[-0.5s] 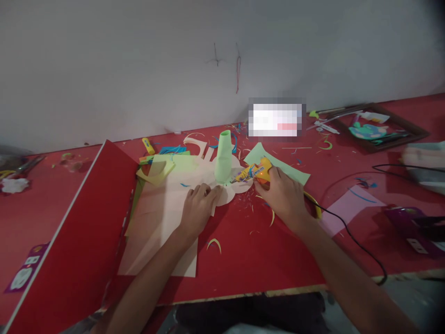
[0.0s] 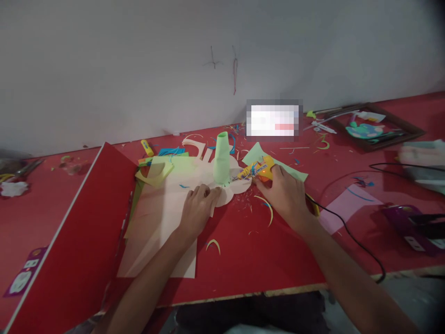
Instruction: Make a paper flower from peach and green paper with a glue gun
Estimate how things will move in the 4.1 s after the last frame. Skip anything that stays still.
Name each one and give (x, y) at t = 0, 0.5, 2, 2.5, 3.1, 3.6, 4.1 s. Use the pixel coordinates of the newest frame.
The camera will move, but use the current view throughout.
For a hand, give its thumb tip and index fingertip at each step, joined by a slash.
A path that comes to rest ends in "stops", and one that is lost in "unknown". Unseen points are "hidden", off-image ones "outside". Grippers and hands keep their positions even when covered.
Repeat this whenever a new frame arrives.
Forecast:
yellow glue gun: (259, 170) (279, 161) (292, 155) (291, 155) (286, 157) (282, 160) (246, 184)
peach paper strip: hidden hidden hidden (197, 164) (195, 163) (186, 170) (212, 201)
left hand: (213, 197)/(219, 191) (210, 187)/(208, 177) (232, 166)/(222, 160) (197, 151)/(191, 156) (192, 158)/(190, 152) (177, 164)/(174, 161) (203, 204)/(204, 199)
right hand: (258, 178)/(269, 176) (271, 168)/(283, 168) (282, 161)/(292, 162) (281, 162)/(291, 163) (278, 163)/(288, 163) (272, 166)/(282, 168) (247, 190)/(254, 184)

